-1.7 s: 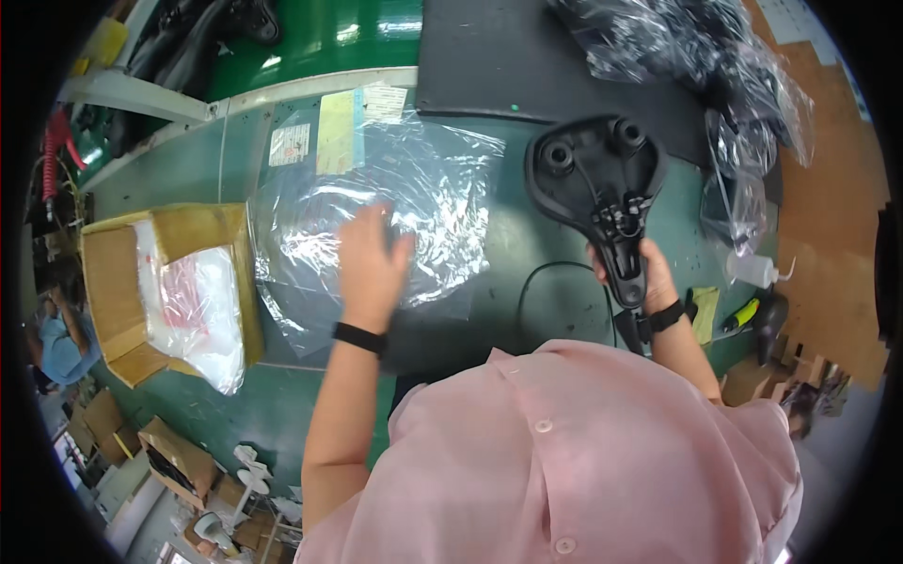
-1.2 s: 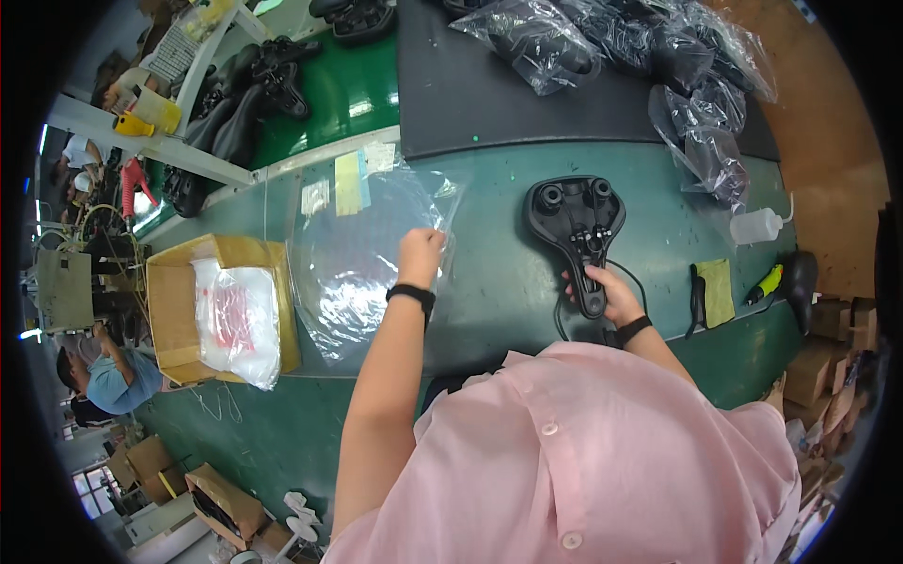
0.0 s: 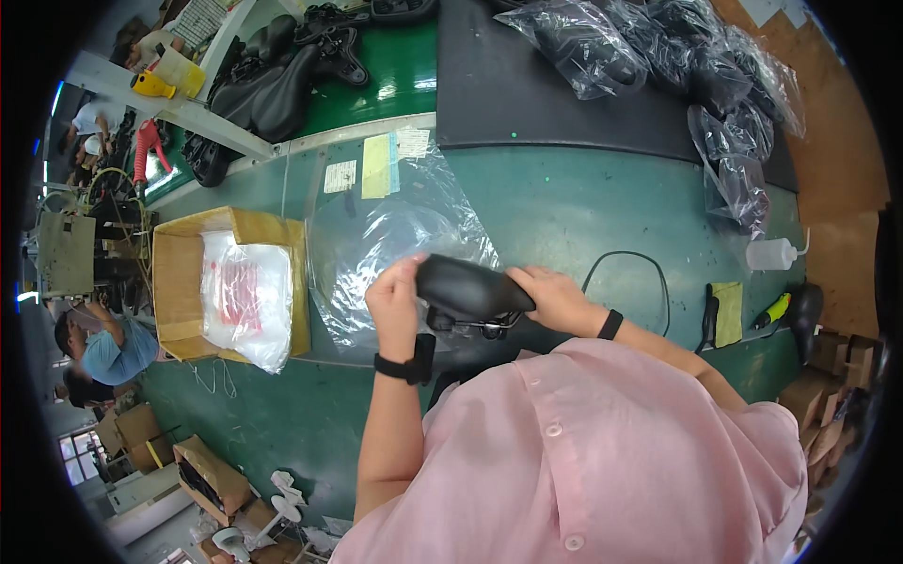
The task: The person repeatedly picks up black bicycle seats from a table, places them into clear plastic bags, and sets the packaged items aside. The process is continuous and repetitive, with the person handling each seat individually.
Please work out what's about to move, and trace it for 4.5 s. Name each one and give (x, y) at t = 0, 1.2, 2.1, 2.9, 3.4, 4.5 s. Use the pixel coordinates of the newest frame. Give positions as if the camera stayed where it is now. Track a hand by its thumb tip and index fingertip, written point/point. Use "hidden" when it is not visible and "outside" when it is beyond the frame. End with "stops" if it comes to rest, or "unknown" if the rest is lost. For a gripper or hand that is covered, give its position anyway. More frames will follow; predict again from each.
black bicycle seat: (282, 99) (282, 99) (526, 155) (546, 251) (542, 295) (530, 297)
left hand: (419, 276)/(429, 268) (430, 277)/(413, 244) (524, 201)/(492, 102) (516, 228)/(517, 137) (526, 280)/(496, 249) (500, 272)/(480, 260)
right hand: (526, 306)/(511, 272) (384, 79)/(387, 32) (585, 230)/(535, 246) (612, 298)/(572, 331) (573, 319)/(580, 304) (532, 297)/(558, 249)

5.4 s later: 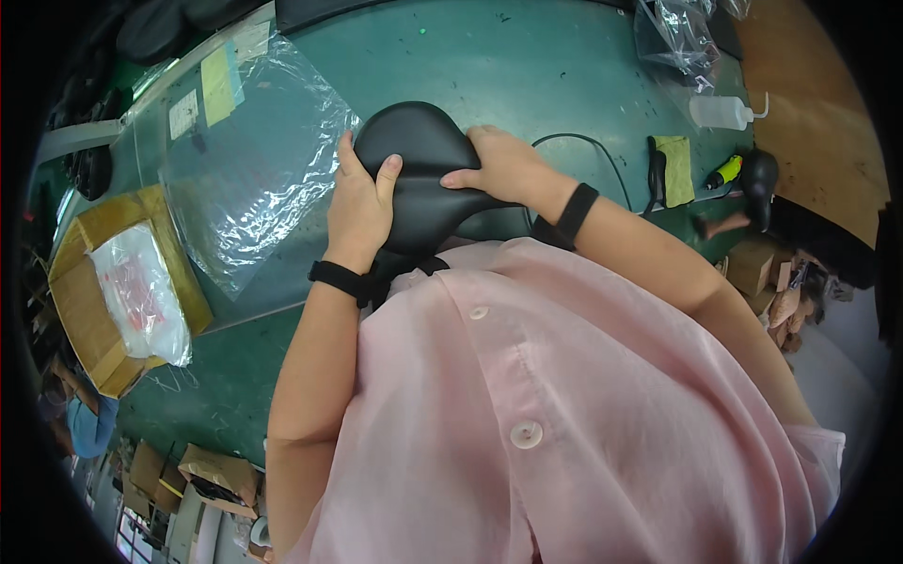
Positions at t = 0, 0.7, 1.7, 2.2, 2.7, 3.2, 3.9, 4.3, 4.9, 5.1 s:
black bicycle seat: (423, 179) (440, 182) (477, 102) (338, 66) (324, 164) (342, 158) (373, 114) (440, 63) hidden hidden
clear plastic bag: (257, 169) (257, 169) (265, 157) (282, 181) (281, 161) (287, 171) (333, 119) (426, 75) hidden hidden
left hand: (394, 157)/(346, 136) (408, 179)/(389, 149) (343, 115)/(336, 118) (327, 151)/(320, 155) (247, 187)/(256, 176) (287, 183)/(289, 179) (455, 217)/(466, 194) (480, 262)/(476, 213) (198, 316)/(186, 301) (194, 326)/(187, 307)
right hand: (448, 185)/(474, 150) (474, 134)/(467, 137) (497, 167)/(505, 129) (373, 144)/(359, 131) (405, 161)/(377, 123) (422, 166)/(396, 134) (427, 169)/(422, 148) (510, 55)/(491, 57) (369, 42)/(360, 38) (253, 224)/(248, 218)

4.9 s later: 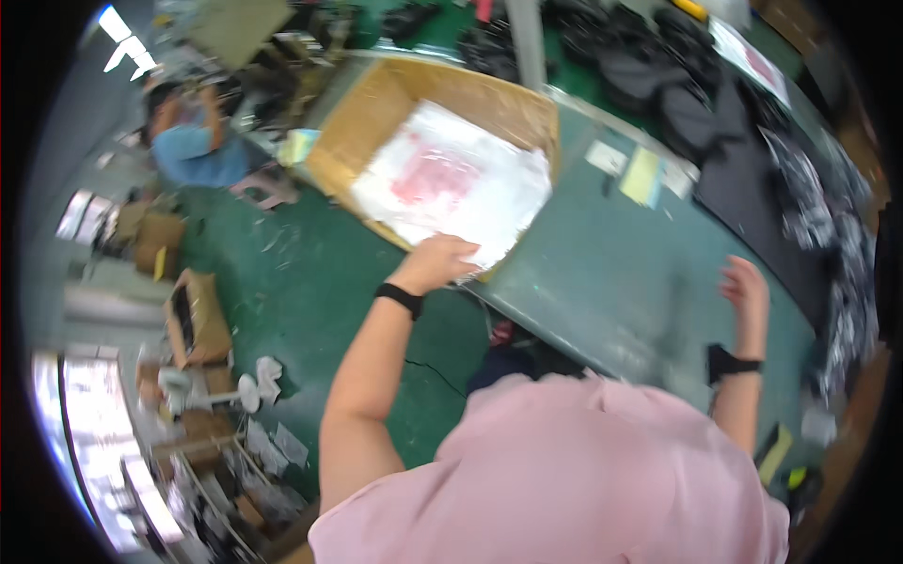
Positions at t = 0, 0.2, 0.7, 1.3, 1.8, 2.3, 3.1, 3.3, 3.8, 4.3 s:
stack of clear plastic bags with red print: (451, 183) (450, 187) (451, 189) (453, 215) (531, 243) (644, 288) (647, 303) (658, 308) (670, 307) (654, 315)
left hand: (472, 267)/(471, 246) (462, 268)/(464, 249) (456, 221)/(466, 217) (511, 275)/(524, 263) (489, 205)/(492, 202) (644, 343)/(675, 330) (703, 260)/(701, 254) (720, 317)/(711, 316) (722, 310)/(707, 321) (726, 304)/(721, 303)
right hand: (743, 267)/(735, 257) (619, 284)/(613, 275) (560, 298)/(558, 292) (538, 240)/(538, 230) (594, 275)/(597, 256) (693, 313)/(692, 295) (700, 328)/(697, 330) (700, 313)/(695, 309) (724, 295)/(718, 298) (724, 302)/(711, 303)

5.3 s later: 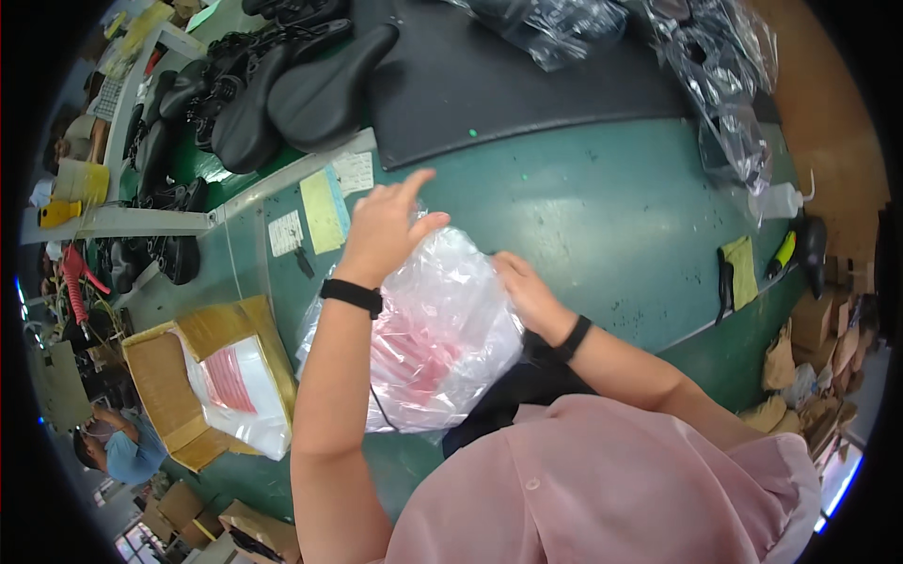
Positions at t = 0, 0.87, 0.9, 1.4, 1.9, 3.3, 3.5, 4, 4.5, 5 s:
black bicycle seat: (322, 96) (317, 105) (313, 108) (573, 212) (607, 238) (464, 280) (455, 239) outside hidden hidden
black bicycle seat: (246, 124) (246, 124) (246, 124) (246, 124) (246, 124) (246, 124) (246, 124) (246, 124) (335, 106) (571, 196)
clear plastic bag with red print: hidden hidden hidden (405, 314) (423, 318) (442, 287) (464, 235) outside hidden hidden
clear plastic bag with red print: hidden hidden hidden hidden hidden hidden hidden (404, 311) (404, 311) (423, 310)
left hand: (432, 214)/(427, 188) (420, 333)/(399, 270) (420, 333)/(399, 270) (478, 264)/(443, 258) (471, 289)/(467, 292) (500, 372)/(505, 360) (638, 380)/(648, 358) (459, 329)/(428, 292) (432, 319)/(408, 281) (473, 266)/(461, 266)
right hand: (496, 260)/(486, 264) (387, 92)/(359, 62) (390, 97)/(367, 65) (613, 235)/(584, 257) (623, 290)/(600, 275) (531, 317)/(513, 294) (524, 285)/(516, 259) (356, 40)/(359, 44) (393, 25)/outside (623, 282)/(620, 245)

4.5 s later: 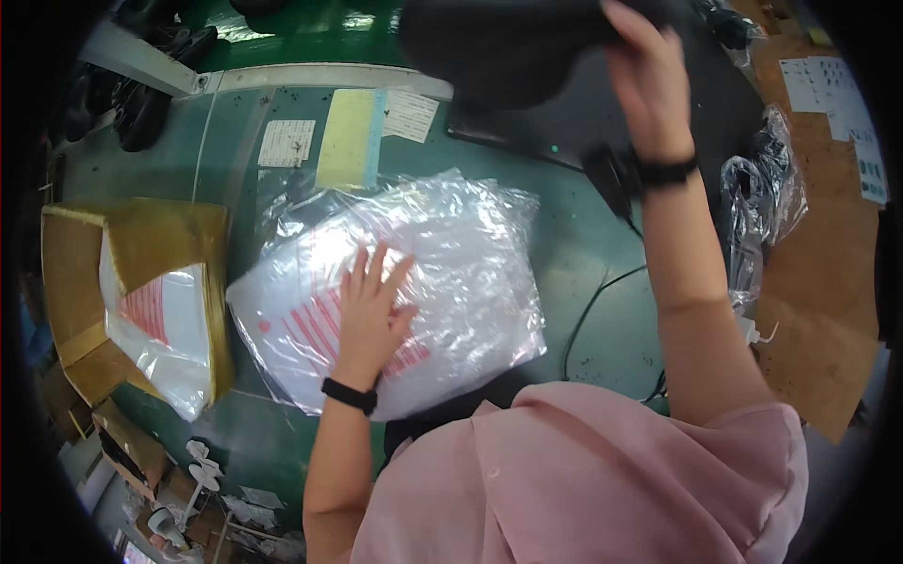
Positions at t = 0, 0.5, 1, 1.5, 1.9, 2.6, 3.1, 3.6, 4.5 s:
black bicycle seat: (508, 42) (604, 250) (588, 258) (537, 230) (460, 349) (650, 141) (730, 23) hidden hidden
black bicycle seat: outside outside outside outside outside outside outside (614, 99) (574, 239)
clear plastic bag with red print: (388, 293) (408, 300) (404, 320) (407, 339) (416, 354) (647, 157) (731, 21) hidden hidden
left hand: (412, 312)/(404, 262) (474, 271)/(460, 265) (472, 305)/(468, 300) (332, 331)/(344, 324) (365, 330)/(379, 316) (503, 367)/(519, 338) (399, 336)/(405, 327) (397, 313)/(403, 311) (481, 280)/(445, 250)
right hand: (595, 8)/outside (606, 342)/(614, 308) (550, 333)/(537, 299) (531, 304)/(542, 260) (525, 350)/(523, 325) (690, 210)/(674, 188) outside (663, 103)/(617, 74) (596, 291)/(599, 245)

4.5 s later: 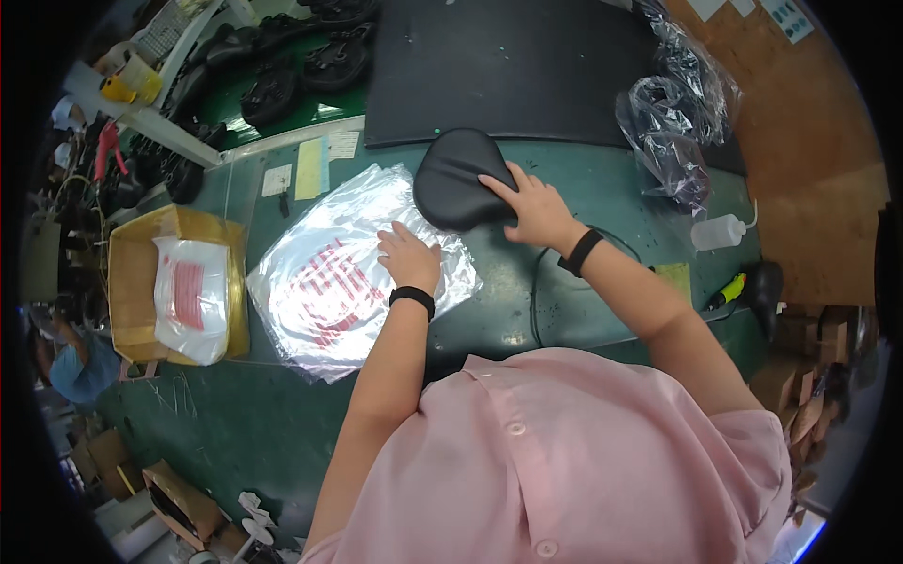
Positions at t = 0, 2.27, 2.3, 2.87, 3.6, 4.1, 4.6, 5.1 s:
black bicycle seat: (466, 180) (399, 226) (401, 222) outside hidden hidden hidden hidden
black bicycle seat: (339, 62) (339, 62) (339, 62) (339, 62) (383, 88) (464, 174) (547, 178) (525, 204)
clear plastic bag with red print: (364, 268) (391, 231) (406, 231) outside hidden hidden hidden hidden
left hand: (428, 247)/(392, 226) (417, 348)/(429, 348) (444, 345)/(455, 341) (388, 303)/(387, 287) (356, 215)/(320, 183) (461, 222)/(469, 218) (433, 232)/(403, 225) (398, 238)/(402, 245)
right hand: (516, 225)/(486, 177) (436, 276)/(432, 266) (432, 273)/(431, 259) (482, 34)/(478, 32) (406, 57)/(388, 56) (507, 219)/(494, 194) (572, 242)/(570, 192) (556, 261)/(567, 219)

